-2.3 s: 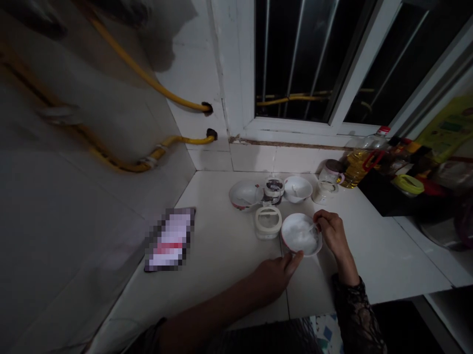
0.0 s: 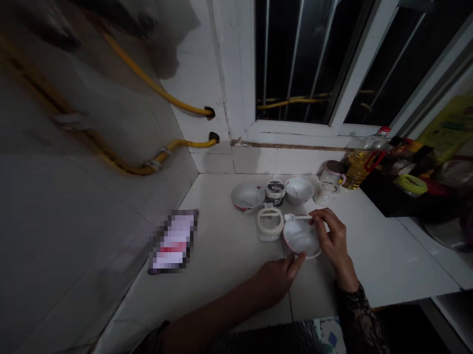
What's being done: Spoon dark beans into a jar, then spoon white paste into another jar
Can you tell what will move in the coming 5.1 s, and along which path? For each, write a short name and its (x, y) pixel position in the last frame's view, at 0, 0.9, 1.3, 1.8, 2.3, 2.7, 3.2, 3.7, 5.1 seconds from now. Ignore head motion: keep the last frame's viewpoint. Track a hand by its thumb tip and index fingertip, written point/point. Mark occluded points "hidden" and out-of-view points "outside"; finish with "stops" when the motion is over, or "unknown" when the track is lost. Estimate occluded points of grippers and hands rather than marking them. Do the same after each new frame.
small white plastic spoon: (300, 217) (303, 232) (313, 225) (303, 234) (307, 235) (310, 234) (313, 223) (281, 223) (307, 226)
right hand: (316, 218)/(308, 218) (309, 222)/(303, 224) (319, 221)/(313, 224) (309, 226)/(306, 232) (314, 225)/(311, 232) (319, 224)/(316, 227) (322, 216)/(319, 217) (297, 227)/(287, 230) (317, 219)/(313, 221)

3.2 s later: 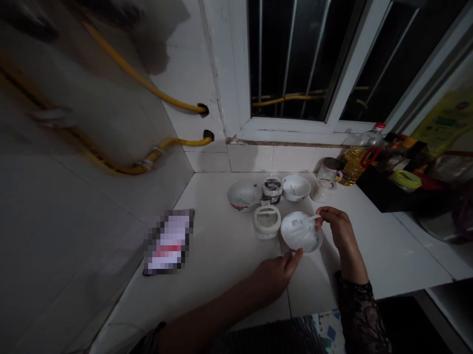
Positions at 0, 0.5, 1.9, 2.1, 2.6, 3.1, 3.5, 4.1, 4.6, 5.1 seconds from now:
small white plastic spoon: (310, 219) (278, 220) (304, 222) (303, 219) (290, 211) (298, 215) (304, 222) (301, 228) (306, 221) (307, 220)
right hand: (319, 212)/(316, 214) (294, 224)/(284, 227) (313, 215)/(310, 217) (315, 214)/(312, 215) (308, 209)/(302, 209) (310, 212)/(304, 213) (308, 216)/(301, 218) (310, 218)/(306, 221) (316, 215)/(311, 217) (316, 215)/(312, 216)

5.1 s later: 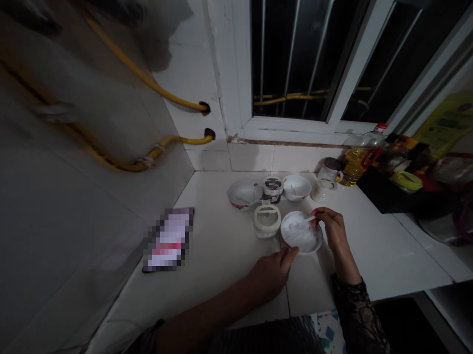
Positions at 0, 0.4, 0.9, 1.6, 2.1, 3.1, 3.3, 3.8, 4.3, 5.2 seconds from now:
small white plastic spoon: (307, 220) (307, 220) (283, 214) (307, 216) (308, 219) (301, 228) (298, 228) (305, 226) (301, 217) (309, 221)
left hand: (282, 268)/(296, 249) (282, 269)/(296, 250) (284, 270)/(297, 249) (272, 242)/(279, 233) (261, 229)/(257, 217) (286, 266)/(298, 251) (285, 267)/(298, 251) (286, 266)/(298, 251) (285, 267)/(298, 251) (284, 261)/(297, 249)
right hand: (316, 215)/(312, 216) (317, 215)/(312, 216) (302, 216)/(295, 215) (320, 211)/(315, 211) (314, 217)/(308, 219) (308, 220)/(301, 225) (308, 223)/(302, 228) (315, 219)/(309, 221) (314, 213)/(310, 214) (317, 217)/(311, 222)

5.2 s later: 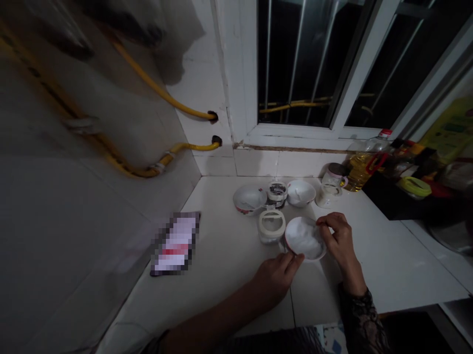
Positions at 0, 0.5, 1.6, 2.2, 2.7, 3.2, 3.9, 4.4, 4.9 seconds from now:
small white plastic spoon: (314, 227) (307, 235) (310, 229) (305, 235) (311, 227) (281, 226) (302, 232) (305, 233) (309, 226)
right hand: (322, 223)/(316, 228) (318, 228)/(312, 231) (318, 224)/(313, 226) (316, 226)/(311, 228) (322, 222)/(317, 223) (299, 227)/(290, 229) (311, 226)/(303, 229) (312, 226)/(307, 230) (322, 220)/(318, 222)

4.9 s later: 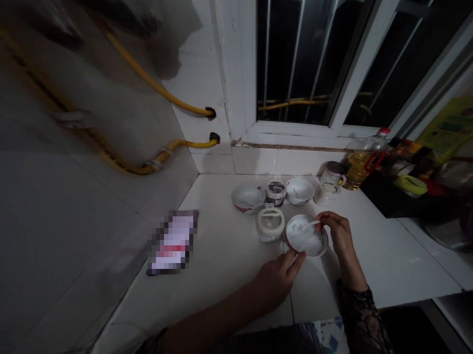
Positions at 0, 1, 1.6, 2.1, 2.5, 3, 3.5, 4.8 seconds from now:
small white plastic spoon: (308, 224) (280, 221) (315, 222) (304, 230) (309, 226) (310, 220) (282, 220) (308, 227)
right hand: (321, 219)/(317, 220) (301, 224)/(291, 225) (324, 219)/(317, 220) (312, 222)/(306, 226) (319, 220)/(315, 221) (323, 215)/(319, 216) (304, 226)/(293, 226) (321, 220)/(318, 222)

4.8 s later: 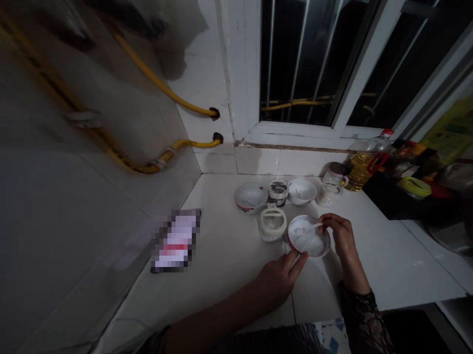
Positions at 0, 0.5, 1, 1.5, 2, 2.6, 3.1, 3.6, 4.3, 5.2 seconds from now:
small white plastic spoon: (310, 227) (299, 216) (296, 216) (303, 236) (304, 233) (306, 232) (306, 233) (295, 215) (282, 221) (317, 223)
right hand: (324, 220)/(320, 223) (317, 214)/(313, 215) (314, 223)/(304, 221) (313, 228)/(307, 235) (313, 227)/(307, 232) (315, 223)/(309, 225) (317, 224)/(312, 227) (313, 217)/(306, 217) (299, 223)/(285, 223) (322, 223)/(314, 223)

